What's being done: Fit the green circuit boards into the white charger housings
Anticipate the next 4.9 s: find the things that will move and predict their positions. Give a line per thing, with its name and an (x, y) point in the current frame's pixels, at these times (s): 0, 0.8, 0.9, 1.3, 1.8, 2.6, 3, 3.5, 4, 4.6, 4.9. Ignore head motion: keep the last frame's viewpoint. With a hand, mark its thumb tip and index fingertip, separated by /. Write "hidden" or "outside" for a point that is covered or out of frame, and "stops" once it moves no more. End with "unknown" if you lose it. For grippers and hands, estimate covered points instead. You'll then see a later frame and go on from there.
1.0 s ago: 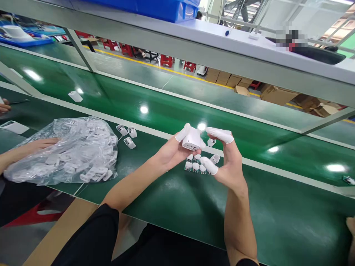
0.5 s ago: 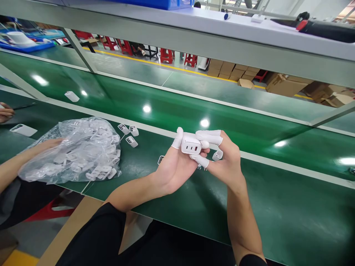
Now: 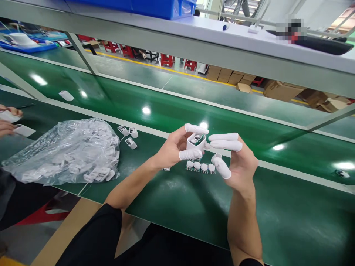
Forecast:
white charger housing: (196, 144) (187, 149) (191, 151) (194, 152) (195, 147) (198, 162) (194, 164) stops
green circuit board: (197, 139) (193, 145) (196, 146) (198, 147) (217, 146) (227, 166) (211, 172) (202, 170) stops
left hand: (202, 154)/(203, 133) (193, 158)/(194, 146) (193, 155)/(196, 147) (196, 157)/(196, 150) (198, 154)/(202, 139) (214, 185)/(208, 156) (206, 168)/(206, 161) (203, 163)/(201, 161) (201, 162)/(199, 162) (202, 162)/(193, 162) (203, 163)/(193, 162)
right hand: (209, 156)/(211, 145) (203, 156)/(201, 162) (204, 154)/(204, 160) (206, 156)/(207, 161) (230, 149)/(229, 154) (221, 180)/(236, 153) (212, 187)/(221, 161) (203, 181)/(211, 160) (200, 181)/(207, 160) (198, 183)/(208, 158) (196, 181)/(205, 157)

